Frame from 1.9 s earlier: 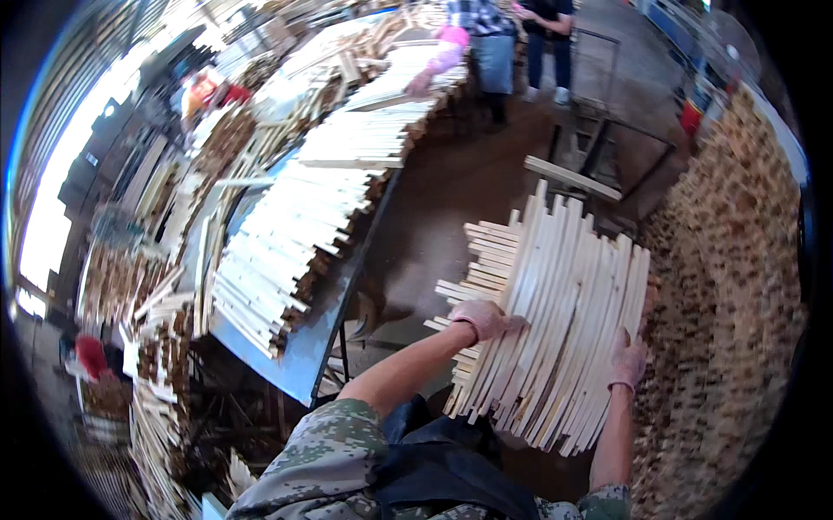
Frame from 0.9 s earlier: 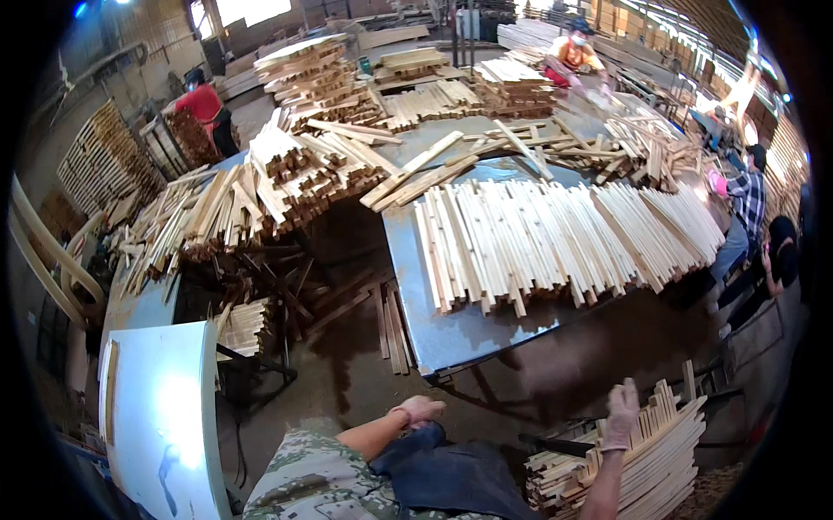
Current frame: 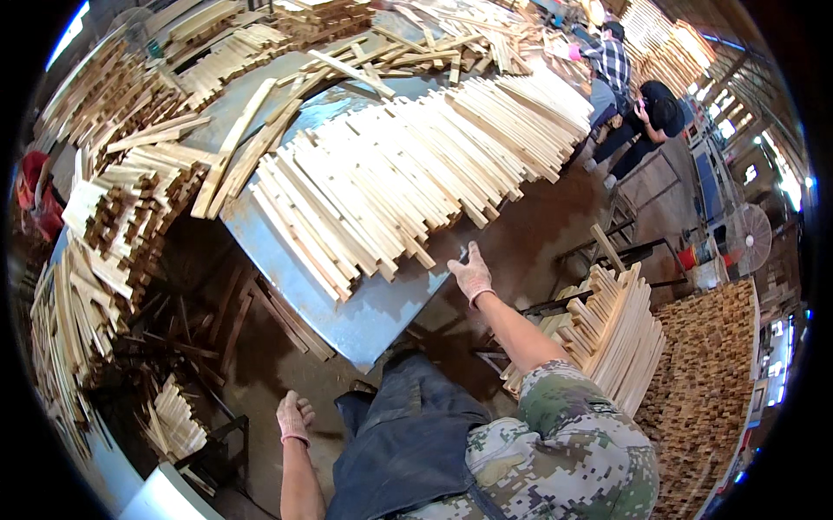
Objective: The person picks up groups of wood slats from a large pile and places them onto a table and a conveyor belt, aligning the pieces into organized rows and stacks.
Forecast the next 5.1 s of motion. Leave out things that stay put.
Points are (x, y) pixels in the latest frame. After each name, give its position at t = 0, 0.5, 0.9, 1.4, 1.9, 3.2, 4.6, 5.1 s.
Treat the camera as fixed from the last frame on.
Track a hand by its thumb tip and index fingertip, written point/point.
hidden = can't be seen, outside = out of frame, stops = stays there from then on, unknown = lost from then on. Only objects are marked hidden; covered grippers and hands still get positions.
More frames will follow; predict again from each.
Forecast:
wide bundle of knotty wood slats: (341, 208) (341, 208) (375, 194) (369, 195) (358, 191) (360, 195) (205, 423) outside
left hand: (297, 394)/(296, 398) (340, 265)/(334, 260) (365, 250)/(346, 247) (369, 250)/(353, 252) (332, 234)/(312, 236) (327, 209)/(305, 208) (253, 511)/(215, 509) outside
right hand: (449, 263)/(472, 243) (473, 236)/(493, 212) (477, 236)/(492, 208) (474, 243)/(488, 211) (456, 255)/(468, 222) (408, 174)/(411, 165) (239, 368)/(213, 347) outside/(207, 516)

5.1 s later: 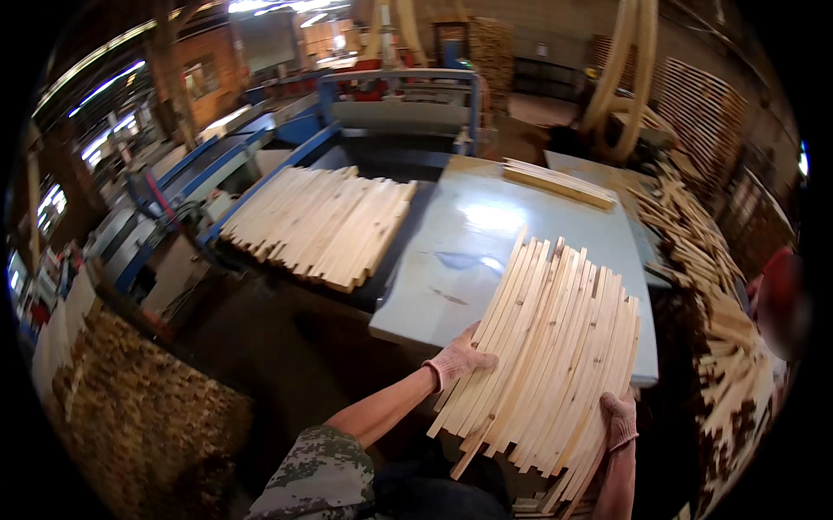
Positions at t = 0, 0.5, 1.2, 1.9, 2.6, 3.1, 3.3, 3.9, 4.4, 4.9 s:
wide bundle of knotty wood slats: (553, 351) (507, 292) (499, 264) (503, 274) (507, 279) (494, 251) stops
small bunch of long wood slats: hidden hidden (441, 254) (424, 259) (394, 242) (405, 244) stops
left hand: (497, 360)/(491, 323) (466, 292)/(452, 274) (452, 266)/(441, 254) (421, 280)/(407, 267) (392, 249)/(371, 229) (265, 240)/(253, 221) (231, 225)/(217, 211) (219, 217)/(210, 201) (217, 231)/(230, 228) (275, 358)/(279, 356)
right hand: (606, 395)/(611, 375) (564, 308)/(566, 299) (554, 275)/(567, 279) (556, 273)/(566, 276) (563, 275)/(576, 273) (451, 245)/(466, 227) (440, 257)/(454, 242) (443, 259)/(462, 247) (434, 258)/(452, 247) (430, 254)/(447, 246)

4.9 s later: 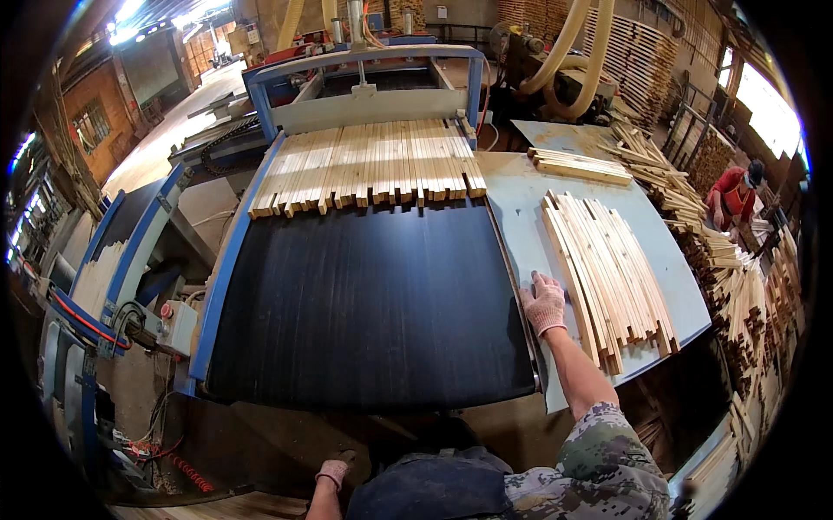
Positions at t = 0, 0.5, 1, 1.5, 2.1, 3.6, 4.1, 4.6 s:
wide bundle of knotty wood slats: (605, 273) (605, 273) (605, 273) (605, 273) (605, 273) (605, 273) (589, 285) (598, 270)
left hand: (352, 464)/(351, 456) (365, 482)/(361, 484) (371, 483)/(368, 487) (379, 480)/(377, 485) (381, 479)/(379, 487) (366, 372)/(385, 370) (548, 352)/(538, 318) (585, 320)/(561, 295)

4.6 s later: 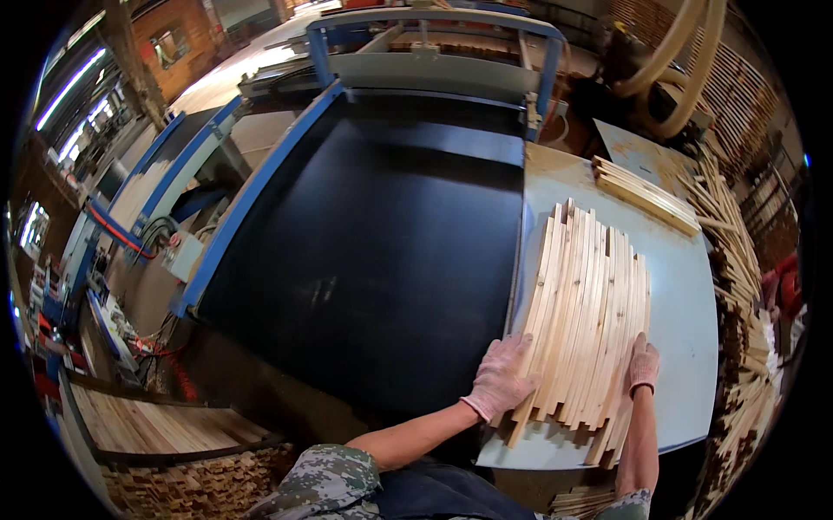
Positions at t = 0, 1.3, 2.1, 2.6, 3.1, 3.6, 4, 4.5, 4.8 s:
wide bundle of knotty wood slats: (583, 325) (263, 243) (298, 332) hidden hidden hidden hidden hidden hidden
left hand: (539, 376)/(528, 335) (254, 254)/(243, 241) (479, 488)/(492, 481) outside (621, 509)/(618, 503) (688, 475)/(681, 472) (741, 423)/(734, 417) (752, 407)/(745, 407) (746, 412)/(741, 404)
right hand: (641, 336)/(640, 352) (297, 272)/(317, 269) (453, 518)/(451, 519) outside outside (641, 509)/(634, 510) unknown

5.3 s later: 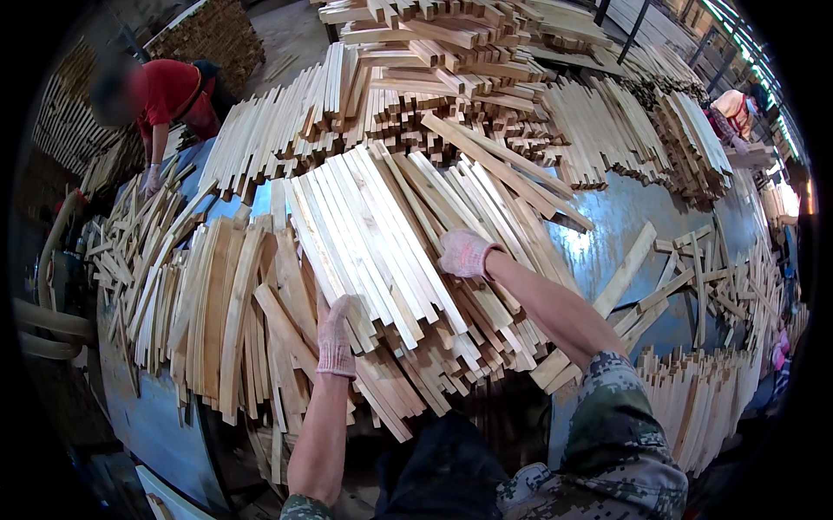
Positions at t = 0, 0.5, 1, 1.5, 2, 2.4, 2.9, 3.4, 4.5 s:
bundle of short pale wood slats: (371, 244) (371, 253) (393, 311) (400, 336) (398, 336) (406, 337) (398, 335) (369, 371) outside
left hand: (344, 297)/(327, 281) (347, 289)/(331, 282) (366, 362)/(350, 337) (332, 374)/(347, 365) (331, 373)/(350, 361) (324, 364)/(355, 350) (341, 369)/(362, 353) (338, 416)/(341, 371) outside
right hand: (444, 258)/(452, 256) (455, 255)/(460, 252) (475, 326)/(483, 324) (458, 339)/(472, 325) (454, 337)/(473, 317) (458, 335)/(473, 313) (456, 333)/(466, 308) (462, 349)/(460, 316) outside

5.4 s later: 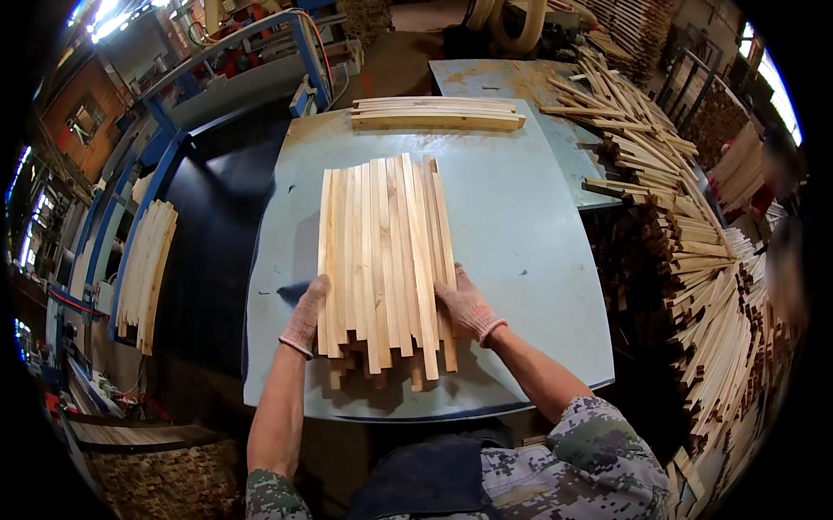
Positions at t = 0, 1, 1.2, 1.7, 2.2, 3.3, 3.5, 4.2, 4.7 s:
bundle of short pale wood slats: (384, 260) (386, 260) (381, 255) (376, 251) (265, 260) (176, 276) stops
single wood slat: (445, 260) (499, 242) stops
narrow layer of short wood slats: hidden hidden hidden hidden (364, 275) (364, 275) (364, 275) (238, 276) (209, 269)
left hand: (325, 276)/(345, 280) (342, 272)/(341, 259) (344, 275)/(345, 264) (354, 280)/(345, 258) (238, 292)/(236, 270) (163, 282)/(164, 284) (160, 283)/(161, 281) (210, 294)/(203, 287) (229, 296)/(218, 267)
right hand: (435, 298)/(434, 277) (443, 254)/(469, 241) (411, 251)/(443, 249) (402, 256)/(422, 260) (287, 270)/(314, 261) (178, 292)/(205, 269) (172, 292)/(200, 274) (230, 291)/(259, 279) (233, 292)/(256, 268)

